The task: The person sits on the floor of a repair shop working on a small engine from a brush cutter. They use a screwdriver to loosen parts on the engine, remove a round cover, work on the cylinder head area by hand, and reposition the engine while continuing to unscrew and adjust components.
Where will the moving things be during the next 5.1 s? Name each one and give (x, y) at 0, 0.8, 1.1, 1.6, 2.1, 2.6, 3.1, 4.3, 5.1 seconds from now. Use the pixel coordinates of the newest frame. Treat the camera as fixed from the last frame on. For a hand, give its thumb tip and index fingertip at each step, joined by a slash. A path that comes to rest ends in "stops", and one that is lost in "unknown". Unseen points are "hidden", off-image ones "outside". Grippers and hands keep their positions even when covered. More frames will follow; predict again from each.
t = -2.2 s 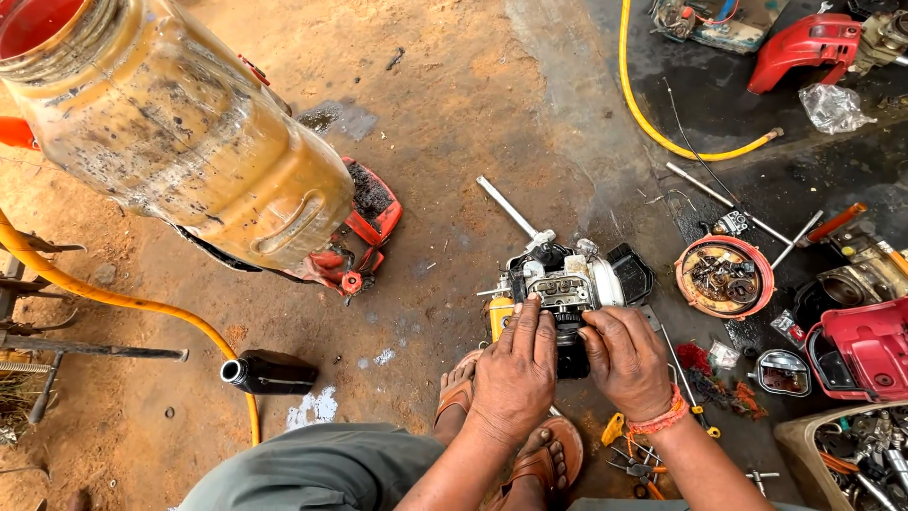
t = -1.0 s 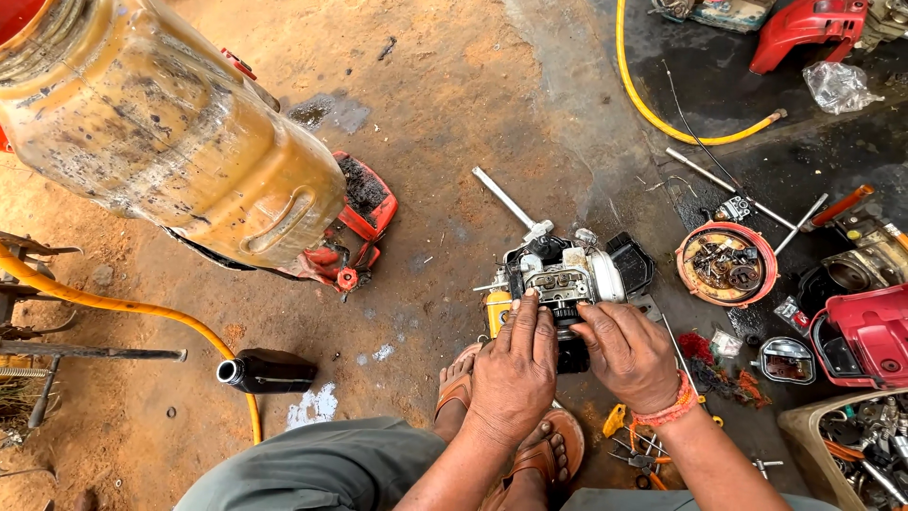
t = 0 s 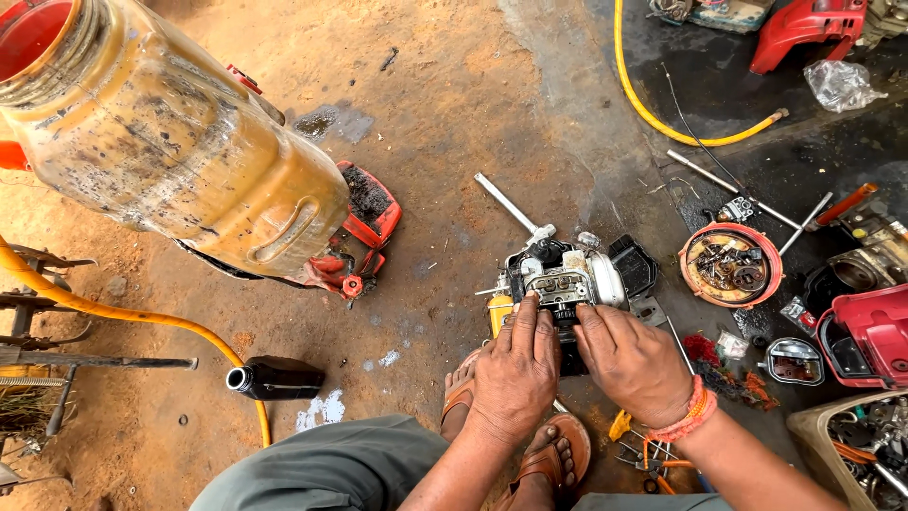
small brush cutter engine: (559, 299) (561, 299) (560, 299) (557, 303) (577, 302) (574, 294) (570, 296) (575, 300) (555, 309)
left hand: (551, 342)/(541, 310) (546, 334)/(542, 309) (548, 323)/(538, 307) (556, 332)/(538, 295) (576, 320)/(552, 294) (568, 322)/(541, 299) (561, 334)/(529, 314) (587, 328)/(546, 316) (572, 317)/(535, 317)
right hand: (580, 332)/(584, 304) (579, 322)/(584, 308) (583, 317)/(584, 304) (576, 322)/(588, 312) (700, 269)/(723, 248) (752, 275)/(755, 266) (732, 276)/(724, 267) (722, 298)/(721, 294) (589, 339)/(589, 349)

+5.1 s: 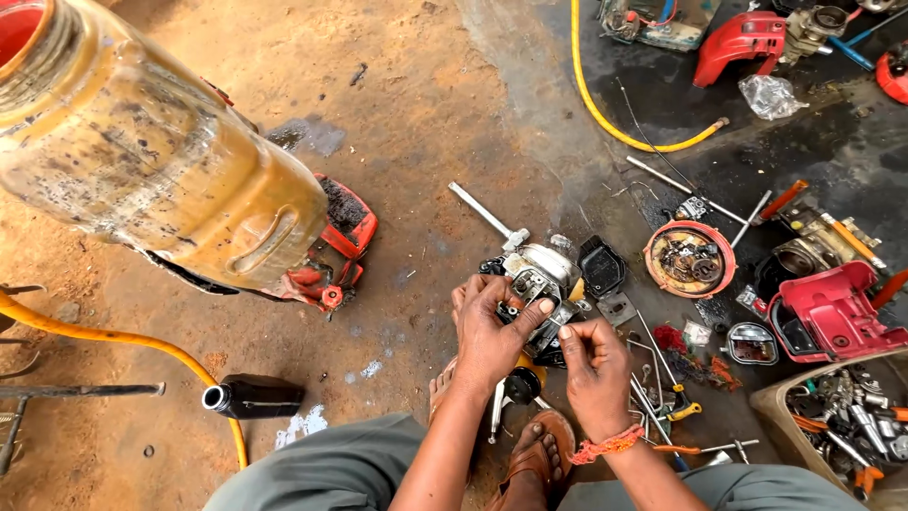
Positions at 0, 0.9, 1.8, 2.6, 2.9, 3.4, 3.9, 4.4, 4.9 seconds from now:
left hand: (550, 308)/(515, 311) (544, 328)/(520, 301) (547, 330)/(529, 301) (544, 318)/(527, 309) (557, 321)/(539, 310) (532, 333)/(537, 294) (518, 324)/(525, 287) (489, 287)/(471, 262) (555, 340)/(477, 255)
right hand: (566, 330)/(566, 340) (562, 325)/(571, 334) (560, 330)/(561, 339) (561, 331)/(553, 328) (557, 321)/(559, 330) (557, 324)/(552, 331) (563, 328)/(580, 302) (539, 334)/(554, 294) (546, 279)/(535, 257)

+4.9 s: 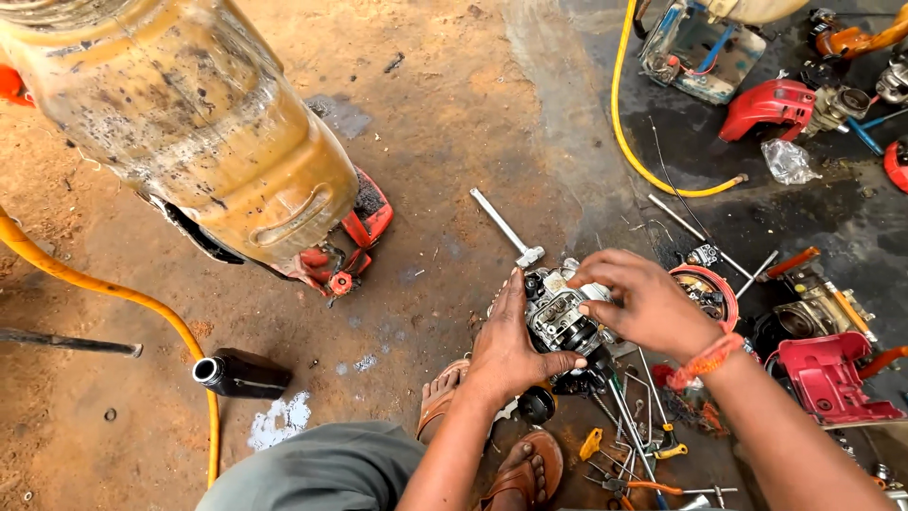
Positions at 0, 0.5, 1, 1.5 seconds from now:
right hand: (583, 305)/(575, 281) (565, 312)/(558, 295) stops

